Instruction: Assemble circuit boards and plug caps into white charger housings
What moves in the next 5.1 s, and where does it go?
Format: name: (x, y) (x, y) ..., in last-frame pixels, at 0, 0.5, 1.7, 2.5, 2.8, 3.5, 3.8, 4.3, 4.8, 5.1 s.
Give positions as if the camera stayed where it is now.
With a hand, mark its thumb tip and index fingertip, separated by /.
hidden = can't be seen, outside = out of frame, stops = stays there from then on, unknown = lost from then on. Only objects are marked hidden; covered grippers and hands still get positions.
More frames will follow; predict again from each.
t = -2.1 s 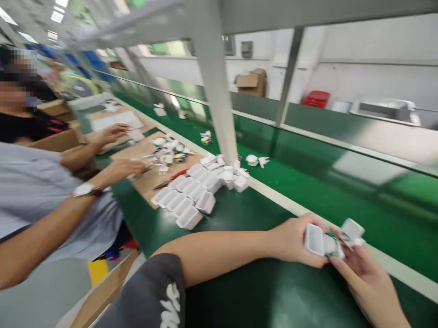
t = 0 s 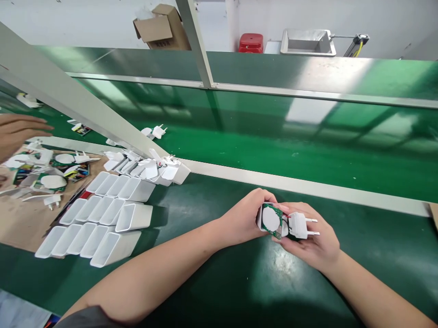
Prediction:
white charger housing: (261, 218) (262, 218) (265, 220) (265, 222) (265, 221) (266, 221) (269, 219) (266, 208) (269, 214) (272, 217)
green circuit board with plug cap: (276, 221) (276, 221) (280, 222) (283, 225) (283, 225) (282, 225) (279, 216) (273, 204) (276, 206) (280, 205)
left hand: (279, 234)/(274, 209) (280, 237)/(274, 209) (281, 238)/(275, 212) (277, 237)/(274, 214) (277, 237)/(274, 213) (281, 237)/(274, 212) (284, 230)/(274, 207) (276, 216)/(269, 190) (270, 218)/(270, 195) (275, 219)/(272, 188)
right hand: (275, 235)/(282, 211) (275, 234)/(281, 211) (277, 235)/(279, 219) (276, 236)/(279, 215) (277, 237)/(279, 215) (274, 235)/(278, 214) (268, 231)/(272, 202) (276, 223)/(271, 208) (272, 224)/(263, 212) (276, 217)/(269, 205)

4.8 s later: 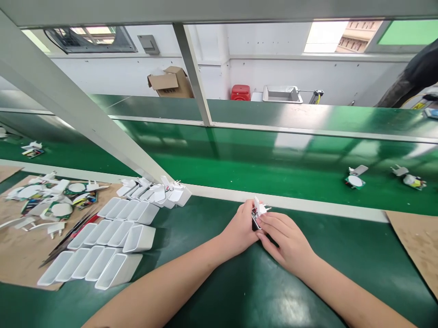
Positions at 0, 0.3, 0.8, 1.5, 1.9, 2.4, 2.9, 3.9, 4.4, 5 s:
white charger housing: (257, 220) (260, 224) (269, 217) (261, 228) hidden hidden (239, 198) (128, 181) stops
green circuit board with plug cap: (259, 211) (264, 212) (271, 204) (261, 221) hidden hidden (239, 183) (133, 159) stops
white charger housing: (139, 239) (139, 239) (139, 239) (139, 239) (139, 239) (139, 239) (133, 237) (246, 237) (250, 225) (242, 217)
green circuit board with plug cap: hidden outside outside outside outside outside outside (369, 188) (303, 230) (250, 238)
left hand: (263, 233)/(261, 211) (266, 233)/(262, 205) (270, 227)/(264, 200) (237, 198)/(242, 192) (237, 196)/(245, 194) (265, 281)/(259, 260) (132, 250)/(133, 246) (252, 256)/(250, 253) (253, 246)/(259, 216) (252, 229)/(254, 206)
right hand: (263, 236)/(254, 223) (266, 230)/(259, 219) (278, 209)/(270, 207) (273, 220)/(266, 214) (271, 222)/(262, 216) (271, 211)/(266, 203) (246, 173)/(249, 161) (357, 182)/(365, 179) (289, 217)/(290, 196) (260, 228)/(257, 206)

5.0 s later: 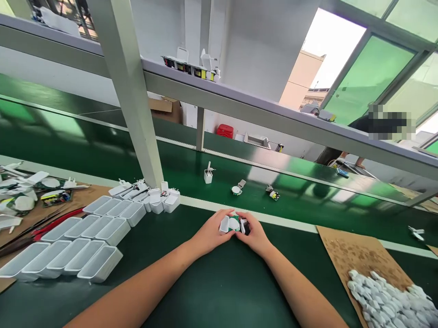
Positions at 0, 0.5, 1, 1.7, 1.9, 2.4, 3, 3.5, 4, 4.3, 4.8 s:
white charger housing: (224, 224) (221, 223) (225, 224) (224, 225) (226, 226) (231, 224) (227, 226) (227, 233) stops
green circuit board with plug cap: (236, 224) (235, 222) (241, 225) (245, 213) (246, 213) (247, 212) (242, 220) (240, 223) stops
left hand: (232, 232)/(236, 213) (231, 230)/(231, 216) (238, 227)/(231, 215) (231, 213)/(228, 214) (236, 222)/(230, 216) (240, 234)/(238, 221) (233, 236)/(235, 220) (236, 241)/(239, 226) (234, 244)/(240, 228) stops
right hand: (237, 233)/(237, 215) (238, 230)/(246, 207) (237, 234)/(237, 218) (249, 212)/(243, 216) (250, 211)/(243, 216) (252, 210)/(245, 214) (242, 233)/(246, 216) (240, 241)/(245, 219) (238, 245)/(243, 221) stops

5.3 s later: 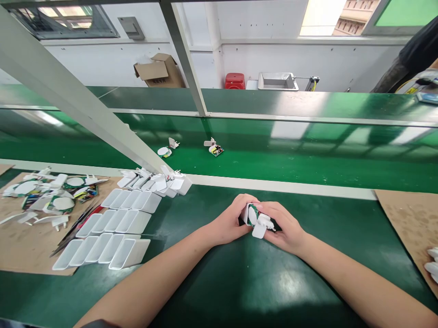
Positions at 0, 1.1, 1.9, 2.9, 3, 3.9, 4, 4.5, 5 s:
white charger housing: (247, 214) (237, 200) (242, 210) (230, 230) (227, 235) (252, 252) (260, 243) (246, 230) (281, 200)
green circuit board with plug cap: (255, 216) (236, 193) (244, 201) (221, 234) (215, 239) (246, 259) (259, 256) (243, 225) (271, 197)
left hand: (255, 227)/(260, 208) (253, 206)/(245, 193) (257, 213)/(249, 189) (247, 194)/(244, 184) (244, 192)/(243, 185) (243, 191)/(247, 185) (242, 190)/(247, 185) (251, 198)/(254, 193) (259, 213)/(265, 207)
right hand: (260, 229)/(260, 208) (257, 224)/(252, 209) (257, 224)/(248, 205) (257, 218)/(244, 211) (258, 217)/(246, 210) (287, 220)/(278, 211) (290, 214)/(284, 204) (271, 214)/(266, 202) (294, 189)/(287, 184)

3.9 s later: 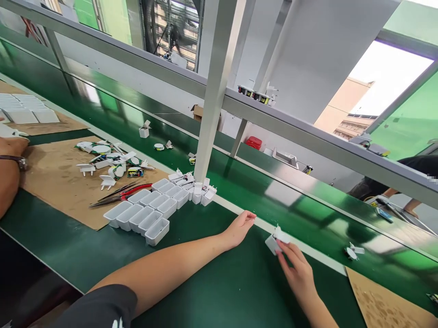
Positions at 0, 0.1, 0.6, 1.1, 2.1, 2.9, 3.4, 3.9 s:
white charger housing: (273, 244) (282, 235) (265, 238) (286, 230) (272, 229) (272, 205) stops
green circuit board with plug cap: (279, 235) (291, 227) (271, 228) (284, 222) (279, 219) (275, 198) stops
white charger housing: (157, 231) (157, 231) (157, 231) (157, 231) (157, 231) (157, 231) (158, 232) (197, 235)
left hand: (254, 220)/(256, 218) (254, 219)/(256, 218) (259, 227)/(261, 226) (263, 241)/(267, 240) (261, 244)/(265, 247) (252, 265)/(246, 264) (161, 231)/(151, 232) (201, 237)/(199, 242)
right hand: (282, 254)/(279, 244) (287, 248)/(285, 237) (269, 248)/(267, 237) (290, 235)/(284, 231) (274, 239)/(274, 234) (270, 222)/(275, 208) (266, 223)/(266, 214) (266, 224)/(265, 215)

